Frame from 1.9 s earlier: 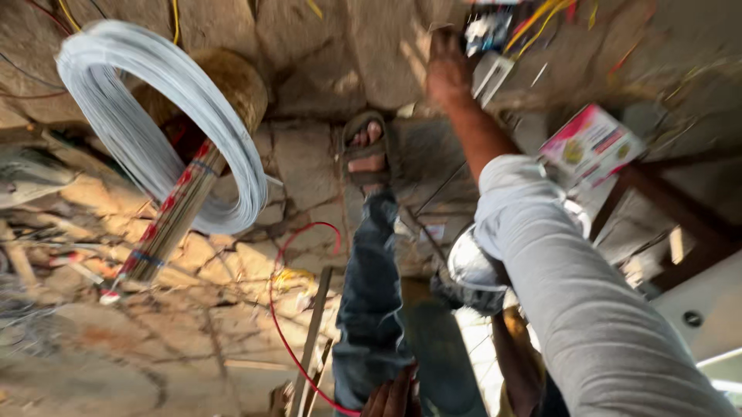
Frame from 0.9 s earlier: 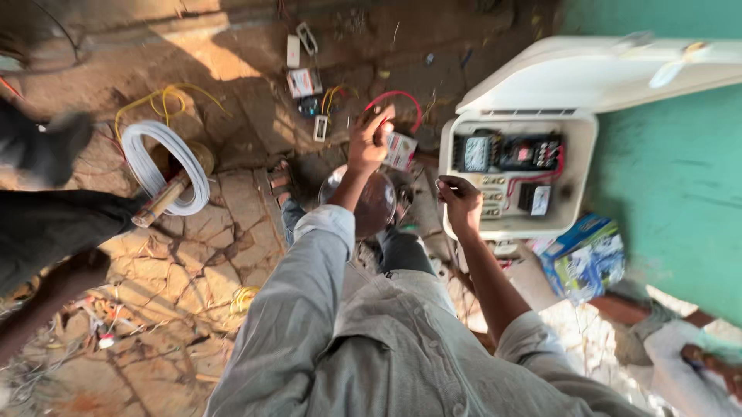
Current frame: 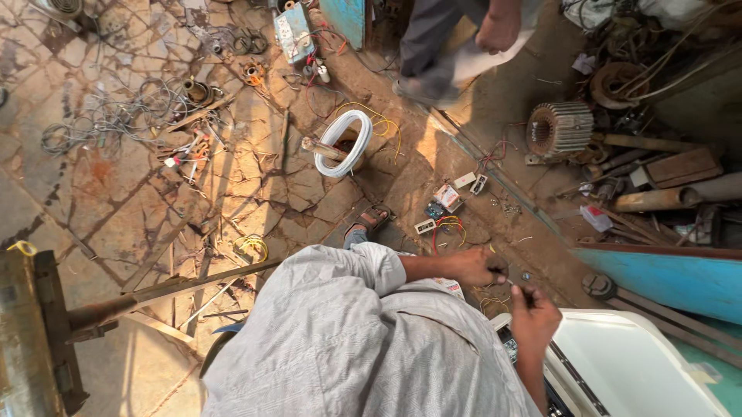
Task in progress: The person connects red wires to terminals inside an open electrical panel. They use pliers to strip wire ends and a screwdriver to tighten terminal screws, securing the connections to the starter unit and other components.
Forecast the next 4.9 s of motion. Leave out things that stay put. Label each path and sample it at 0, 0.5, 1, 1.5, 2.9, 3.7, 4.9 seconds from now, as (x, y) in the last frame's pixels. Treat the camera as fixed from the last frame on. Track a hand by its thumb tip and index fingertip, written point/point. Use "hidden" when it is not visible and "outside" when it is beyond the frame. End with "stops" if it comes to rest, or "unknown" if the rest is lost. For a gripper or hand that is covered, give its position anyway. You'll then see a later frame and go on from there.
loose curved red wire: (531, 231) (559, 223) (596, 213) hidden hidden hidden hidden
short white tie wire: hidden hidden (540, 265) (580, 284) (577, 295) hidden (568, 301)
bundle of red panel wires: (624, 304) (624, 304) (624, 304) (624, 304) (624, 304) (641, 332) (637, 324)
left hand: (502, 284)/(503, 280) (499, 269)/(515, 269) (527, 269)/(517, 266) (576, 290)/(571, 288) (581, 296)/(580, 294) (581, 299)/(575, 296) (561, 292)/(562, 291)
right hand: (518, 290)/(519, 290) (555, 336)/(551, 352) (520, 282)/(521, 279) (565, 304)/(551, 301) (573, 312)/(579, 312) (572, 301)/(569, 306) (573, 305)/(569, 307)

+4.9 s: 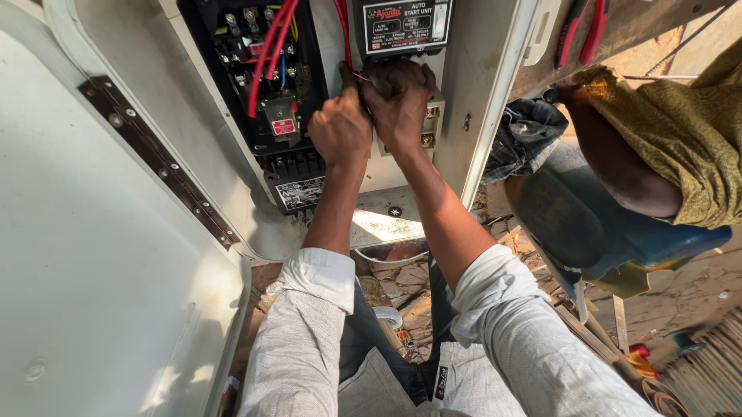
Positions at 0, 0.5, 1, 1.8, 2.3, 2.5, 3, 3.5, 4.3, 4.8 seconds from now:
left hand: (353, 94)/(349, 86) (358, 92)/(349, 94) (353, 79)/(342, 71) (347, 76)/(345, 74) (348, 73)/(346, 72) (356, 74)/(351, 73) (354, 81)/(348, 80) (352, 76)/(351, 78) (349, 77)/(349, 75) (353, 83)/(349, 80)
right hand: (368, 82)/(376, 82) (371, 70)/(377, 83) (359, 69)/(365, 77) (368, 71)/(375, 73) (371, 74)/(379, 78) (372, 67)/(382, 66) (369, 71)/(374, 63) (363, 71)/(366, 69) (368, 77)/(357, 74) (359, 73)/(351, 83)

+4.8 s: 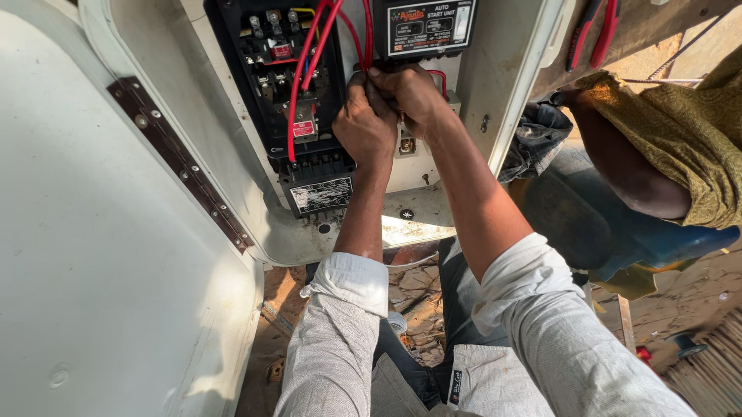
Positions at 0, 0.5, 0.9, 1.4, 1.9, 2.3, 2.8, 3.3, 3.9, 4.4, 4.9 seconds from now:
bundle of red panel wires: (363, 30) (363, 29) (366, 28) (371, 20) (380, 16) (367, 14) (369, 19) (361, 16) (364, 16) (363, 17) (355, 11)
left hand: (370, 82)/(365, 79) (367, 90)/(357, 87) (358, 65)/(358, 62) (359, 49)/(360, 32) (362, 25)/(366, 17) (356, 89)/(350, 81) (373, 80)/(371, 80) (366, 96)/(355, 75) (368, 89)/(359, 69) (370, 92)/(364, 84) (369, 83)/(358, 72)
right hand: (376, 72)/(368, 82) (383, 72)/(377, 76) (379, 80)/(377, 69) (372, 78)/(378, 66) (372, 71)/(380, 74) (370, 71)/(376, 68) (384, 74)/(390, 72) (388, 75)/(397, 75) (387, 70)/(393, 77) (393, 74)/(394, 81) (383, 81)/(383, 79)

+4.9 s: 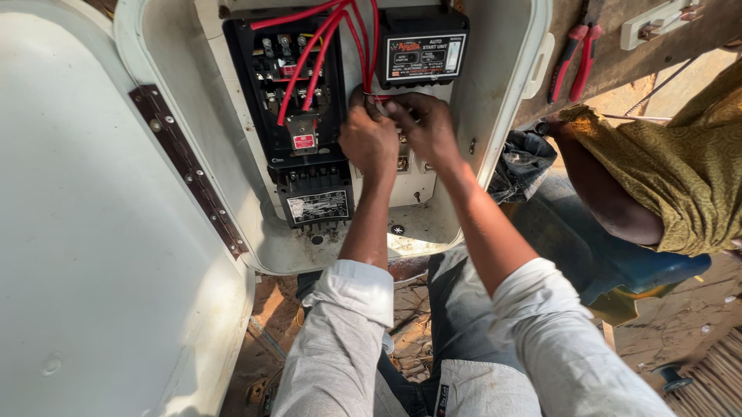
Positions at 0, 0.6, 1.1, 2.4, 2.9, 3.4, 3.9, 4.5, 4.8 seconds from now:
left hand: (375, 108)/(365, 98) (373, 93)/(364, 91) (361, 71)/(364, 84) (372, 98)/(364, 91) (375, 97)/(368, 86) (372, 99)/(366, 88) (369, 96)/(366, 86) (372, 94)/(362, 84) (373, 103)/(364, 87)
right hand: (388, 107)/(387, 105) (386, 105)/(388, 98) (391, 101)/(389, 93) (389, 98)/(388, 92) (387, 98)/(386, 93) (386, 100)/(383, 88) (387, 101)/(378, 84) (383, 97)/(386, 85) (388, 101)/(386, 85)

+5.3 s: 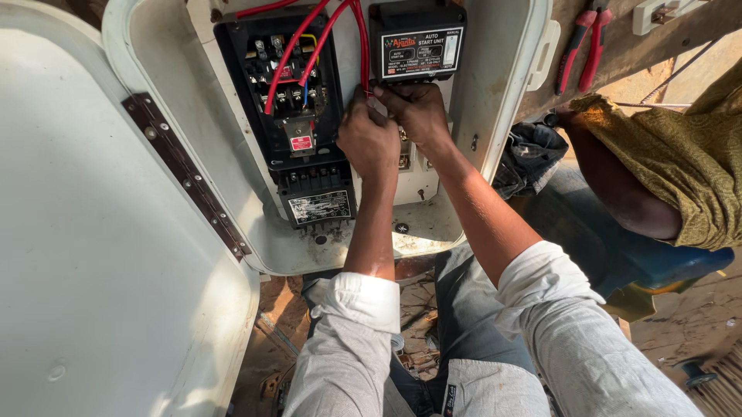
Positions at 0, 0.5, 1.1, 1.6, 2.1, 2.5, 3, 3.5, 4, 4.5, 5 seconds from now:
bundle of red panel wires: (364, 41) (362, 35) (356, 32) (359, 30) (356, 38) (367, 40) (363, 44) (366, 58) (367, 56) (365, 49) (363, 55)
left hand: (370, 104)/(363, 93) (362, 88)/(360, 90) (361, 87)/(362, 91) (361, 92)/(359, 90) (357, 79)/(357, 81) (353, 73)/(358, 78) (359, 77)/(358, 73) (372, 96)/(364, 86) (371, 96)/(362, 82) (374, 101)/(357, 81) (371, 97)/(359, 87)
right hand: (378, 90)/(377, 96) (377, 105)/(383, 101) (380, 102)/(382, 97) (384, 102)/(381, 91) (376, 107)/(381, 100) (379, 106)/(379, 94) (368, 108)/(377, 89) (379, 92)/(381, 90) stops

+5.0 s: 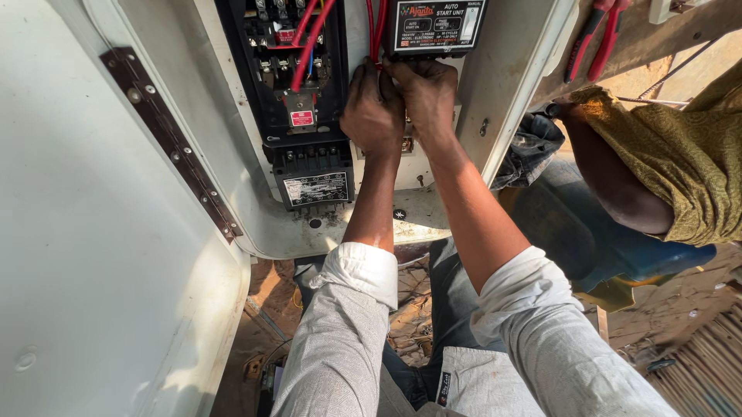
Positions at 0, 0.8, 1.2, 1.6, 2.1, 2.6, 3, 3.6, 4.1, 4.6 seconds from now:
short white tie wire: (377, 64) hidden hidden (385, 61) (379, 59) (377, 53) (369, 51) hidden hidden hidden
bundle of red panel wires: (376, 23) (375, 26) (378, 25) (384, 15) (377, 7) outside outside outside outside outside
left hand: (381, 71)/(368, 59) (378, 73)/(374, 66) (383, 76)/(383, 61) (382, 74)/(381, 60) (378, 80)/(381, 76) (374, 122)/(367, 62) (366, 119)/(362, 52) (374, 70)/(366, 51) (356, 3)/outside outside
right hand: (393, 64)/(388, 67) (396, 61)/(396, 59) (393, 76)/(395, 69) (390, 68)/(391, 64) (388, 69)/(392, 59) (388, 43)/(388, 44) (392, 73)/(390, 48) (389, 68)/(398, 62) (405, 52)/(414, 36) outside

